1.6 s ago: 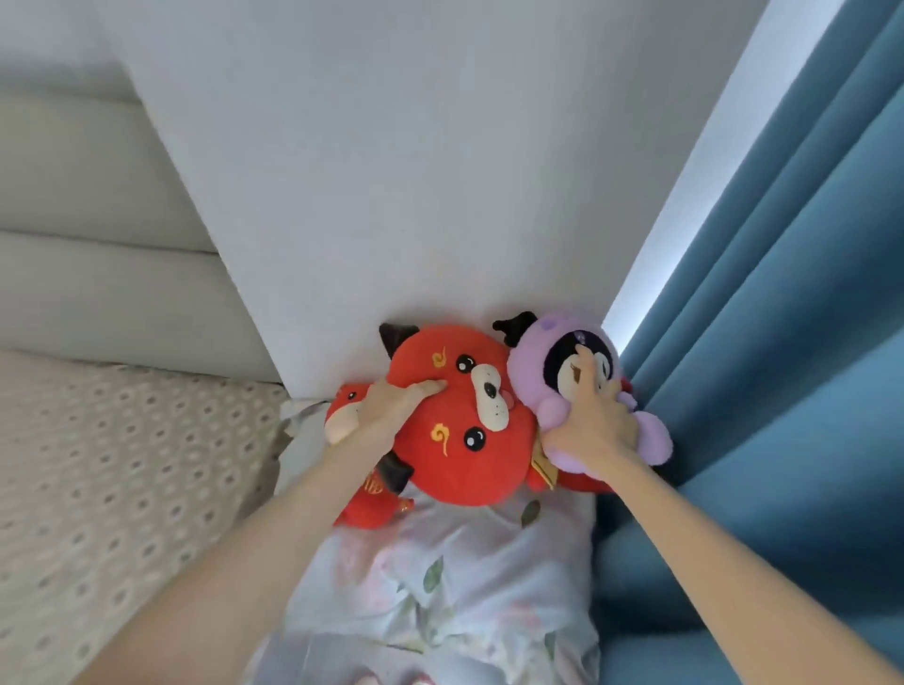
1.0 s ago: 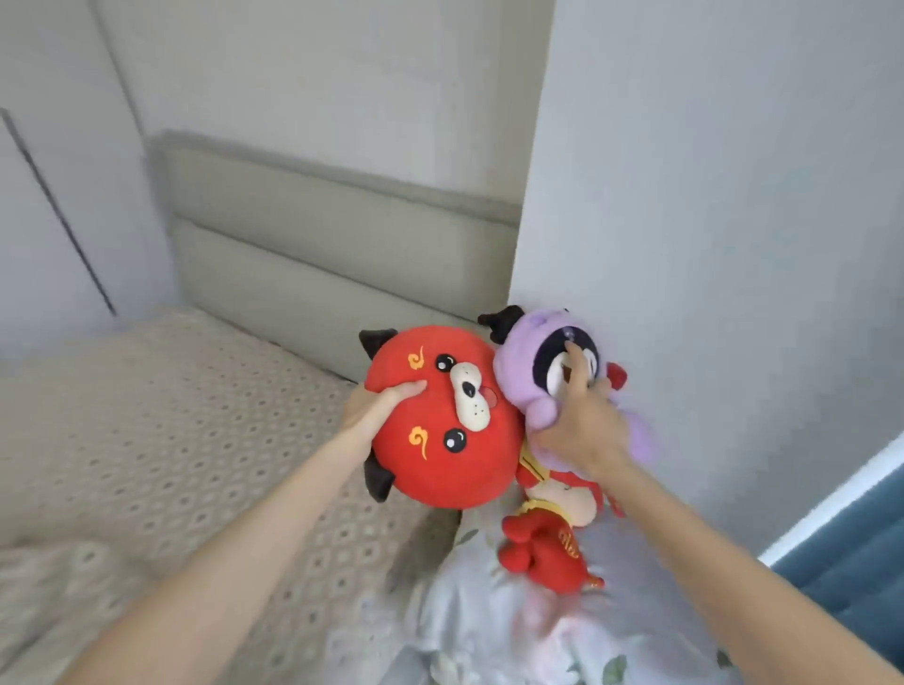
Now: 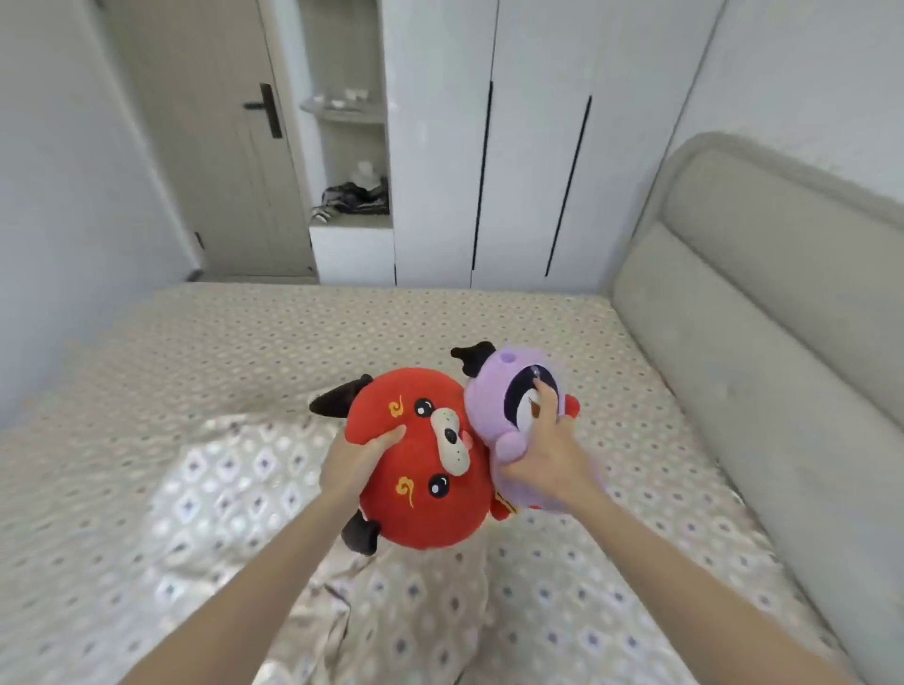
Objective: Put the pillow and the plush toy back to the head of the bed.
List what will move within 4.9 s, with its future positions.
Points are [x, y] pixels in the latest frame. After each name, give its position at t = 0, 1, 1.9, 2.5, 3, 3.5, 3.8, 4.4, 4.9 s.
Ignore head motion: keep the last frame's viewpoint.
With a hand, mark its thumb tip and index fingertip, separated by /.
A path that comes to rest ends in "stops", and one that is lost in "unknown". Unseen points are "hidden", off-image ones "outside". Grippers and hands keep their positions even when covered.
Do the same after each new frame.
large red dog plush with black ears: [435, 459] [291, 455] [289, 477] stops
purple plush toy: [525, 424] [394, 516] [396, 505] stops
left hand: [407, 421]/[385, 421] [256, 479]/[262, 436] [306, 391]/[316, 372] [473, 452]/[484, 411] outside outside outside outside outside
right hand: [500, 455]/[539, 379] [360, 459]/[344, 434] [393, 417]/[391, 401] [602, 529]/[601, 495] outside outside outside outside outside

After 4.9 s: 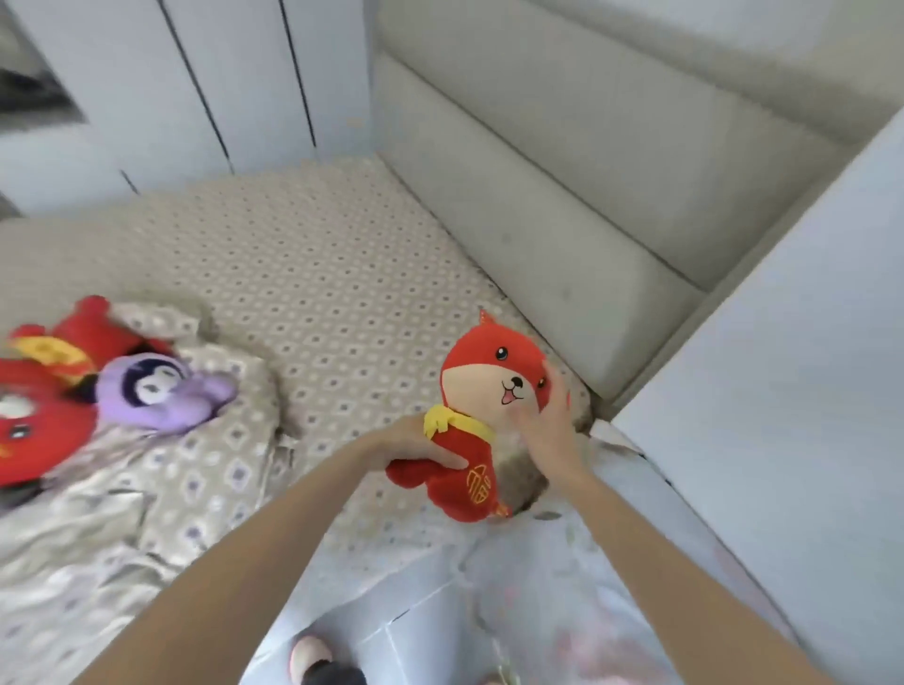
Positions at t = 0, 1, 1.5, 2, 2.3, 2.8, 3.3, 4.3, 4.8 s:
small red plush with yellow scarf: [477, 419] [177, 429] [190, 454] [181, 483] stops
pale blue floral pillow: [607, 593] [607, 593] [607, 593] [607, 593] [607, 593] [607, 593] [739, 668] [690, 580] [394, 305]
left hand: [468, 468]/[468, 435] [99, 445]/[112, 405] [126, 461]/[124, 426] [151, 441]/[162, 428] [281, 406]/[287, 391] [588, 510]/[589, 496] [598, 540]/[604, 522] [550, 421]/[530, 394] [347, 250]/[347, 229]
right hand: [517, 395]/[540, 356] [168, 415]/[171, 379] [187, 424]/[170, 415] [231, 413]/[234, 397] [375, 416]/[372, 400] [690, 581]/[698, 552] [693, 627]/[725, 571] [633, 485]/[612, 440] [451, 271]/[453, 263]

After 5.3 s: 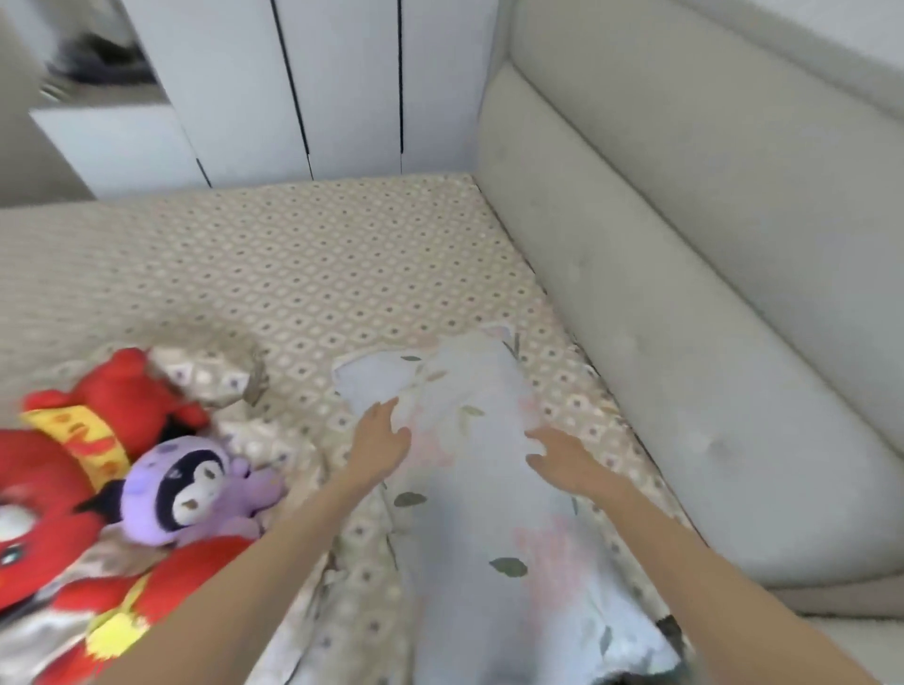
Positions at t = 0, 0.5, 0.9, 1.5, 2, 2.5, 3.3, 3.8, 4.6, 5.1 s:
pale blue floral pillow: [487, 508] [470, 523] [470, 523] [470, 523] [470, 523] [481, 524] [499, 476] [491, 307] [440, 238] [440, 238]
left hand: [402, 426]/[394, 394] [424, 390]/[405, 368] [440, 407]/[431, 388] [442, 428]/[433, 404] [451, 501]/[440, 473] [431, 476]/[394, 482] [442, 415]/[432, 409] [441, 183]/[403, 165] [417, 219]/[413, 197] [305, 241]/[307, 199]
right hand: [527, 453]/[525, 429] [485, 393]/[477, 370] [464, 401]/[455, 383] [480, 417]/[472, 398] [503, 492]/[497, 466] [508, 455]/[544, 435] [531, 394]/[541, 372] [546, 145]/[559, 109] [513, 227]/[505, 206] [428, 229]/[413, 196]

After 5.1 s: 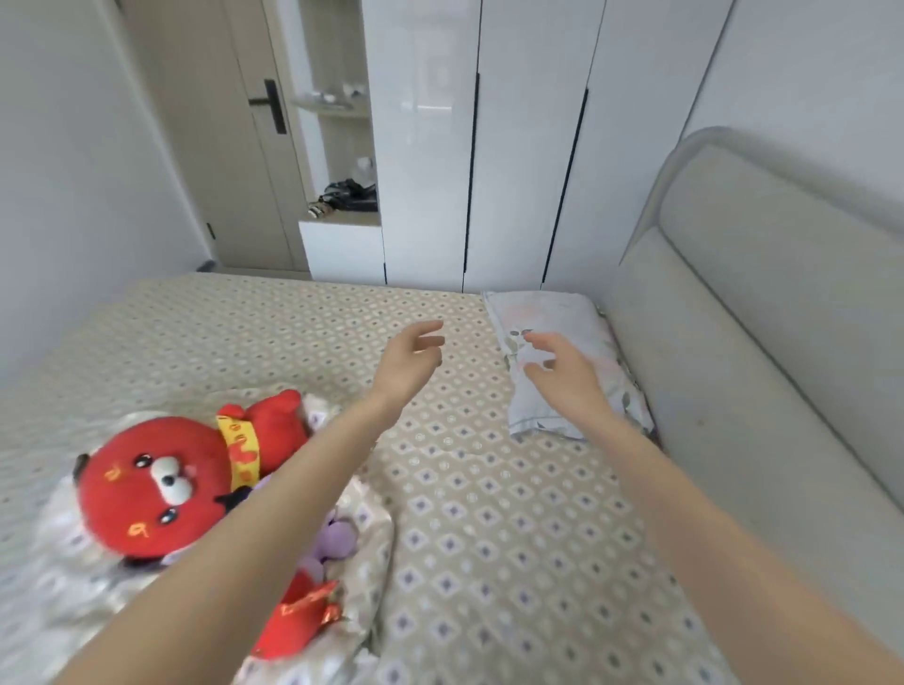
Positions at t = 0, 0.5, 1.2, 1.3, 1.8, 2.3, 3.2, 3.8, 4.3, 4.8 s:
beige diamond-patterned pillow: hidden hidden hidden hidden outside outside outside outside outside [495, 678]
left hand: [432, 352]/[443, 323] [74, 562]/[111, 509] outside outside/[7, 516] outside unknown
right hand: [529, 362]/[523, 334] [255, 519]/[261, 471] [109, 580]/[93, 521] [147, 618]/[146, 550] outside unknown

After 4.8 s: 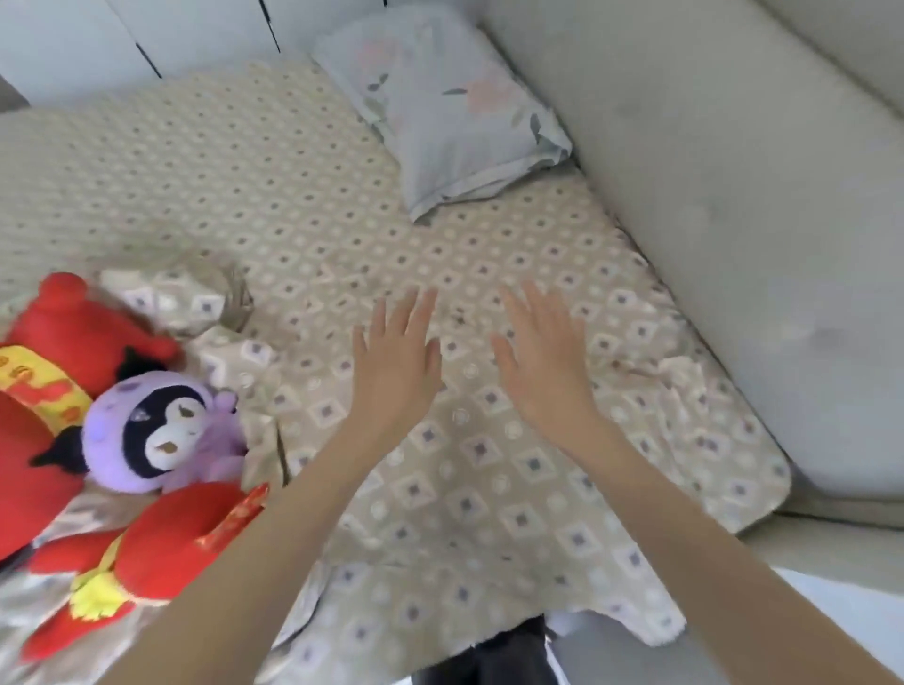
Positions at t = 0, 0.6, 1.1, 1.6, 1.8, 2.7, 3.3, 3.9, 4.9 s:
beige diamond-patterned pillow: [494, 459] [494, 459] [494, 459] [482, 465] [492, 465] [639, 386] [501, 248] stops
left hand: [432, 336]/[428, 283] [431, 387]/[423, 358] [411, 372]/[404, 342] [382, 410]/[374, 384] [375, 421]/[348, 390] [570, 317]/[519, 317] [560, 298]/[547, 265] [532, 299]/[526, 264] outside
right hand: [499, 330]/[504, 280] [487, 398]/[491, 366] [486, 356]/[501, 339] [463, 391]/[485, 383] [490, 380]/[504, 388] [742, 268]/[754, 265] [609, 301]/[601, 268] [592, 340]/[583, 302] [71, 469]/[62, 452]

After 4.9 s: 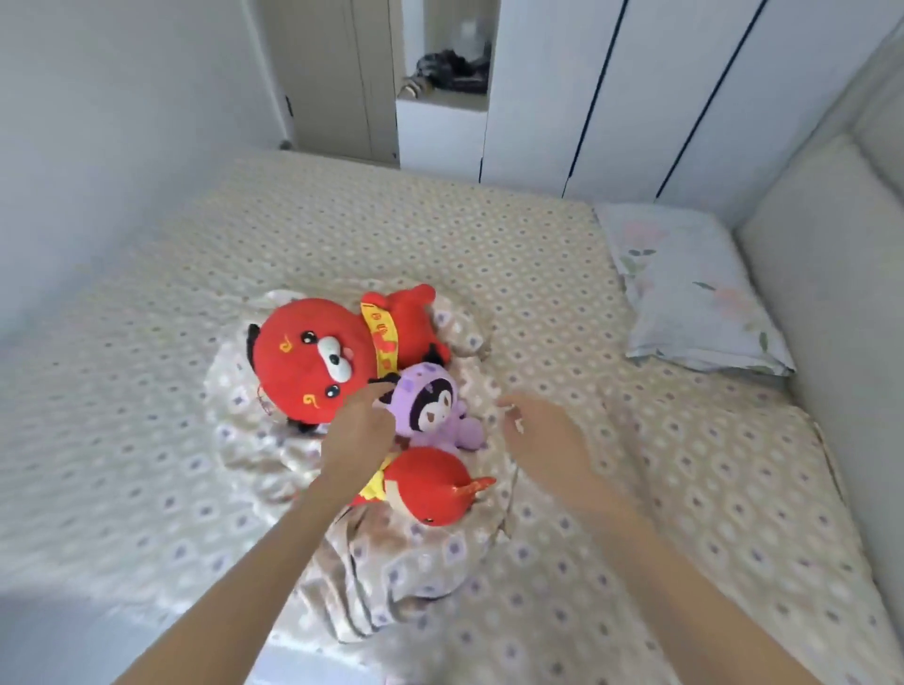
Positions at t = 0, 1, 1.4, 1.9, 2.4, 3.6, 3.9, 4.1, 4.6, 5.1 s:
large red dog plush with black ears: [336, 353] [321, 348] [303, 336] [250, 245] [348, 209] [705, 163] [788, 181] [819, 225] [830, 326] [836, 322]
left hand: [389, 415]/[394, 383] [252, 397]/[255, 381] [260, 384]/[241, 374] [205, 219]/[149, 222] [285, 193]/[260, 209] outside/[694, 10] [795, 90]/[810, 72] [800, 141]/[823, 123] [822, 224]/[846, 210] [814, 256]/[834, 243]
right hand: [509, 414]/[496, 402] [316, 366]/[343, 351] [322, 318]/[337, 314] [297, 238]/[301, 232] [394, 197]/[407, 179] [745, 115]/[756, 71] [836, 150]/[852, 133] [864, 196]/[888, 182] [866, 305]/outside [871, 308]/outside

